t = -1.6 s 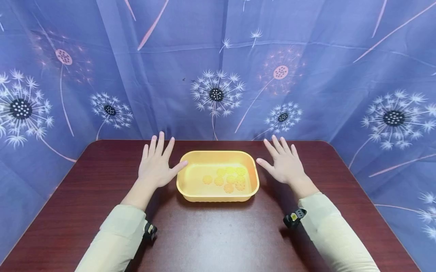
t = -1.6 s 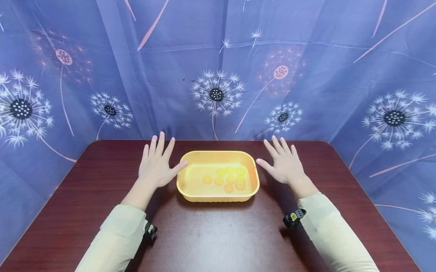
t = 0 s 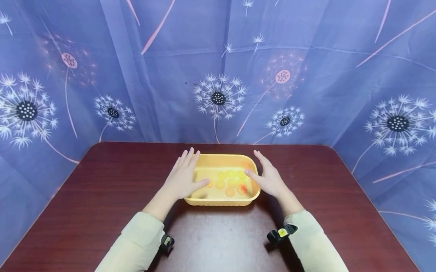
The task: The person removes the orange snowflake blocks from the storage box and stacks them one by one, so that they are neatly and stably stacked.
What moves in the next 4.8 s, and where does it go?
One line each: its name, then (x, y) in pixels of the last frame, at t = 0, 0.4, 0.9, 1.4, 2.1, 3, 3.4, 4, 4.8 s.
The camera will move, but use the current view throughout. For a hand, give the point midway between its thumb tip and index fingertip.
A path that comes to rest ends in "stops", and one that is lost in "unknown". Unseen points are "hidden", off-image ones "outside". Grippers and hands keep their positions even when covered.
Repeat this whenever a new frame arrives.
orange snowflake block: (209, 184) (209, 184) (209, 184) (209, 184) (210, 184) (215, 180) (212, 173) (206, 169) (190, 161)
left hand: (206, 165) (211, 171) (214, 174) (214, 179) (214, 185) (217, 181) (215, 173) (209, 167) (192, 161)

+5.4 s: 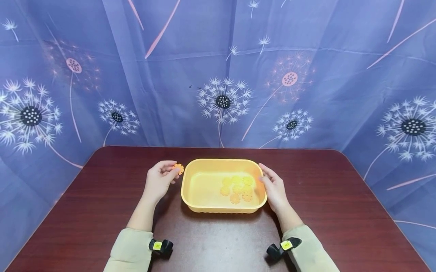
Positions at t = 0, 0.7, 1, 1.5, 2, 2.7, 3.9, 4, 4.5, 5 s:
orange snowflake block: (178, 169) (165, 172) (164, 175) (160, 177) (160, 179) (159, 182) stops
left hand: (181, 167) (166, 169) (162, 173) (159, 175) (159, 177) (159, 179) (159, 180) (159, 180) (161, 170) (183, 167)

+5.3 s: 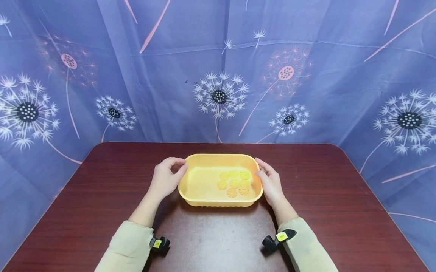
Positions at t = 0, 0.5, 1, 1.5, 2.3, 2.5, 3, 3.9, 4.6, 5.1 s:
left hand: (189, 164) (205, 167) (217, 171) (220, 171) (222, 178) (223, 181) (223, 184) stops

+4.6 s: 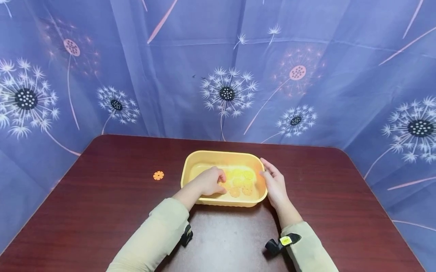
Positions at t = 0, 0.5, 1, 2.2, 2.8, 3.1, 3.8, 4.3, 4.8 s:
orange snowflake block: (225, 185) (226, 185) (226, 186) (227, 182) (227, 178) (226, 177) (216, 172) (209, 168) (202, 166)
left hand: (227, 188) (226, 187) (226, 186) (228, 180) (227, 176) (227, 174) (218, 169) (210, 165) (201, 163)

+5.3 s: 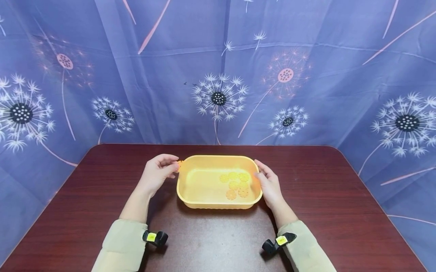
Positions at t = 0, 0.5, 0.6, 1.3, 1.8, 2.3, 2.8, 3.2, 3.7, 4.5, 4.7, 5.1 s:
orange snowflake block: (181, 166) (162, 167) (160, 168) (157, 173) (155, 176) (154, 179) (155, 180) (154, 180) (153, 179) (155, 179) stops
left hand: (181, 163) (161, 164) (159, 165) (156, 171) (152, 173) (151, 176) (151, 176) (151, 175) (150, 175) (155, 176) (157, 177) (158, 177)

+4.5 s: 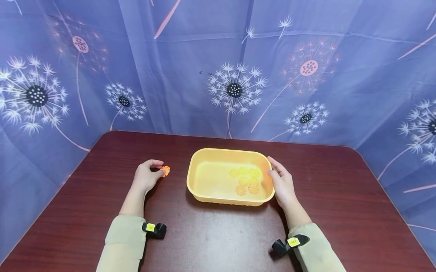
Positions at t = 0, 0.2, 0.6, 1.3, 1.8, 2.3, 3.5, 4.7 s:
left hand: (166, 167) (167, 168) (169, 169) (170, 169) (173, 171) (173, 172) (186, 155) (230, 170)

